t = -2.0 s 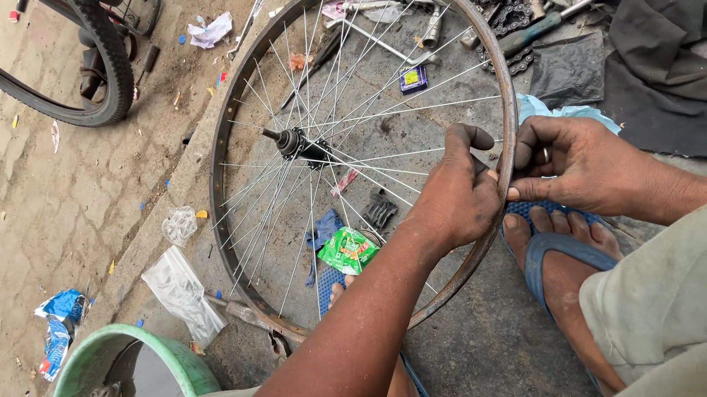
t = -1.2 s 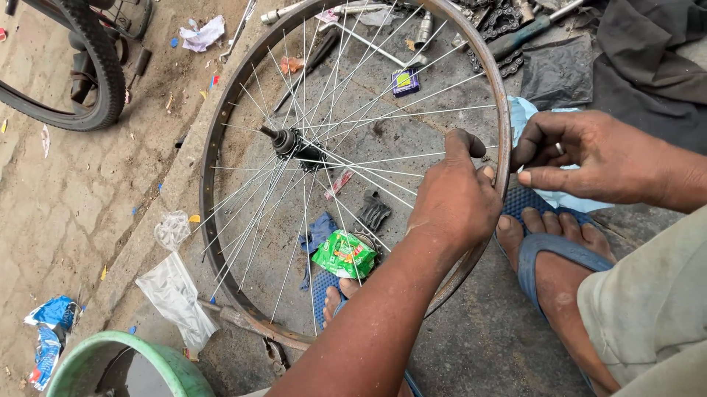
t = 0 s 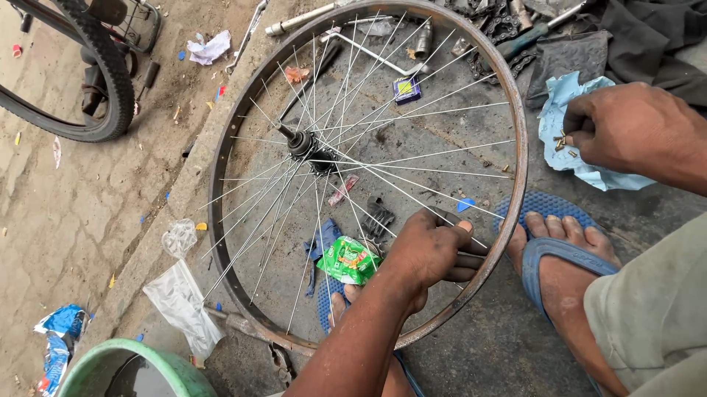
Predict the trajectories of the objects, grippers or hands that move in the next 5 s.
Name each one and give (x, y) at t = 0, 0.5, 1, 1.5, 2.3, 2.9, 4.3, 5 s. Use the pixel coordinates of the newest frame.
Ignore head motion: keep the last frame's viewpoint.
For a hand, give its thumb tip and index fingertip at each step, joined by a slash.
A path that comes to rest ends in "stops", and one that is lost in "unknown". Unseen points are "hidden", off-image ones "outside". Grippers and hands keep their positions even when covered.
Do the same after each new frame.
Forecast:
rusty spoked bicycle wheel: (365, 176) (366, 177) (372, 179) (370, 158) (371, 148) (371, 146) (384, 146) (386, 147)
small brass spoke nipple: hidden hidden hidden (546, 161) (537, 183) (537, 179) hidden hidden
left hand: (468, 223)/(458, 230) (464, 221)/(457, 226) (479, 202)/(474, 206) (475, 150)/(470, 156) (485, 153)/(476, 163) (485, 155)/(490, 167) (524, 149)/(514, 175) (524, 150)/(514, 177)
right hand: (576, 144)/(580, 133) (522, 169)/(515, 150) (522, 179)/(524, 164) (562, 166)/(557, 153) (547, 183)/(563, 150) (543, 179)/(562, 157) (546, 174)/(553, 148) (553, 179)/(561, 156)

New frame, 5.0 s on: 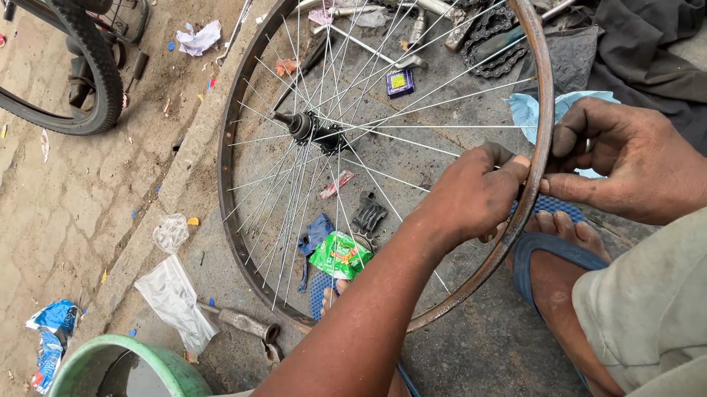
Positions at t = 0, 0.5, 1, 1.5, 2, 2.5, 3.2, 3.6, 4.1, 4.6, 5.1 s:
rusty spoked bicycle wheel: (382, 149) (381, 151) (381, 150) (392, 155) (394, 157) (397, 158) (409, 158) (389, 163) (380, 161) (365, 160) (370, 160)
left hand: (524, 156)/(512, 182) (523, 167)/(509, 177) (521, 161)/(509, 176) (313, 210)/(296, 210) (388, 152)/(374, 179) (314, 179)/(302, 173) (396, 205)/(396, 213) (416, 167)/(392, 173) (415, 182)/(403, 182) (462, 159)/(465, 171) (479, 186)/(484, 201)
right hand: (551, 185)/(560, 162) (547, 190)/(551, 166) (546, 188)/(550, 162) (573, 168)/(586, 149) (468, 164)/(464, 157) (477, 164)/(472, 160) (481, 176)/(488, 181) (552, 198)/(573, 213) (551, 89)/(552, 91) (548, 154)/(546, 135) (565, 146)/(562, 124)

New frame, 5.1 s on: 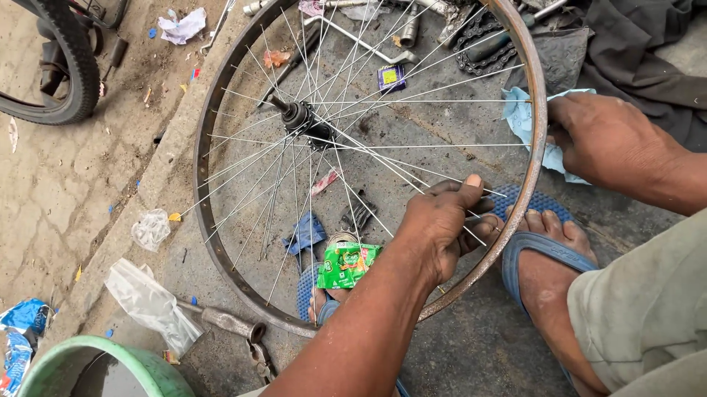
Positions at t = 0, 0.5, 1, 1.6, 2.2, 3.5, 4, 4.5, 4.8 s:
rusty spoked bicycle wheel: (368, 152) (362, 153) (368, 139) (373, 132) (383, 128) (394, 136) (386, 136) stops
small brass spoke nipple: hidden (554, 175) (563, 137) (587, 125) (570, 137) (544, 144) hidden hidden hidden
left hand: (477, 181)/(481, 196) (472, 172)/(482, 186) (481, 138)/(504, 149) (498, 127)/(511, 138) (508, 124)/(522, 136) (491, 173)/(486, 171) (532, 162)/(521, 138) (530, 143)/(508, 114) (522, 146)/(509, 117)
right hand: (559, 143)/(556, 121) (553, 153)/(552, 165) (560, 117)/(550, 135) (597, 114)/(585, 113) (586, 123)/(596, 86) (562, 135)/(577, 120) (548, 160)/(567, 143) (547, 164)/(559, 146) (545, 164)/(556, 149)

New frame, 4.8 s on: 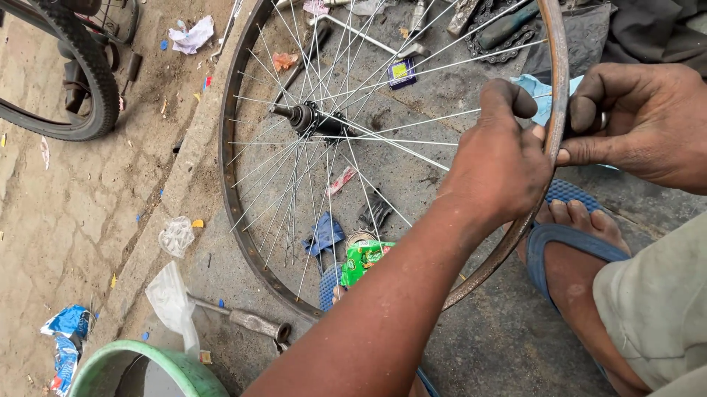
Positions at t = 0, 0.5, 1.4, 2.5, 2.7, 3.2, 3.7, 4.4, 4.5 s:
rusty spoked bicycle wheel: (391, 132) (392, 137) (413, 135) (387, 131) (387, 130) (390, 130) (391, 131) (421, 126) (414, 127)
small brass spoke nipple: hidden hidden hidden (570, 148) (561, 153) (550, 150) (549, 153) hidden hidden
left hand: (540, 133)/(524, 104) (546, 136)/(528, 103) (495, 219)/(484, 231) (513, 132)/(527, 142) (511, 131)/(524, 140) (514, 134)/(527, 143) (514, 138)/(530, 145) (553, 145)/(542, 138) (570, 131)/(563, 136)
right hand: (568, 150)/(579, 133) (569, 156)/(577, 138) (595, 120)/(590, 102) (588, 138)/(598, 116) (576, 147)/(593, 126) (579, 149)/(607, 139) (577, 147)/(606, 132) (585, 139)/(613, 83) (581, 136)/(614, 79)

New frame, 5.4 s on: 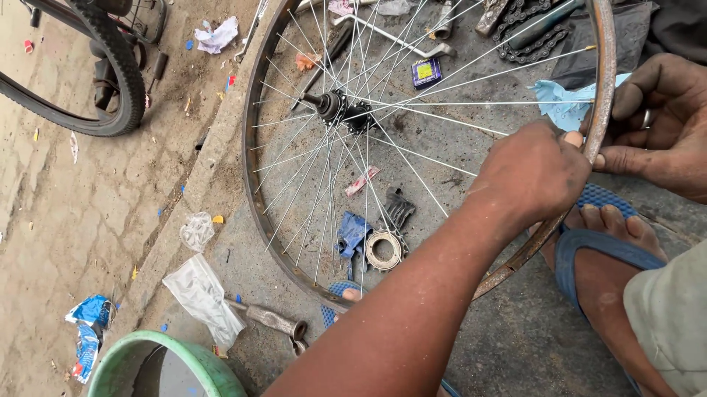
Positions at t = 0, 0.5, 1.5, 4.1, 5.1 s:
rusty spoked bicycle wheel: (424, 127) (427, 129) (375, 139) (377, 160) (390, 92)
left hand: (575, 145)/(554, 148) (585, 127)/(567, 164) (327, 177)/(307, 169) (412, 181)/(402, 183) (501, 158)/(509, 168)
right hand: (597, 148)/(620, 107) (598, 152)/(619, 116) (524, 220)/(536, 195) outside (609, 62)/(605, 31)

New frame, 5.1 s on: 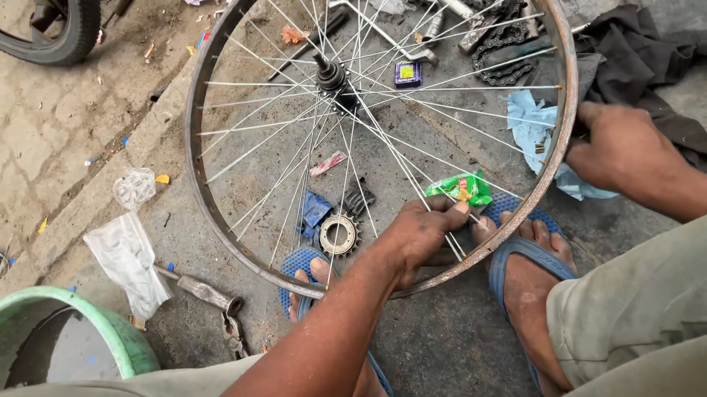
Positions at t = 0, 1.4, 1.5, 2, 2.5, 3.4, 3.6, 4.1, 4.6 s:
rusty spoked bicycle wheel: (380, 116) (416, 126) (420, 123) (423, 115) (428, 115) (428, 117) (427, 120) (424, 120) (457, 117)
left hand: (466, 210)/(470, 219) (525, 164)/(538, 180) (523, 166)/(539, 181) (529, 166)/(539, 181) (530, 169)/(541, 183) (535, 170)/(547, 185) (536, 170)/(547, 184) (534, 173)/(545, 187) (515, 198)/(515, 192)
right hand: (570, 148)/(572, 121) (582, 185)/(597, 169) (580, 187)/(594, 169) (588, 194)/(604, 171) (589, 196)/(605, 179) (585, 190)/(609, 165) (583, 190)/(611, 165) (576, 185)/(612, 142) (591, 198)/(600, 165)

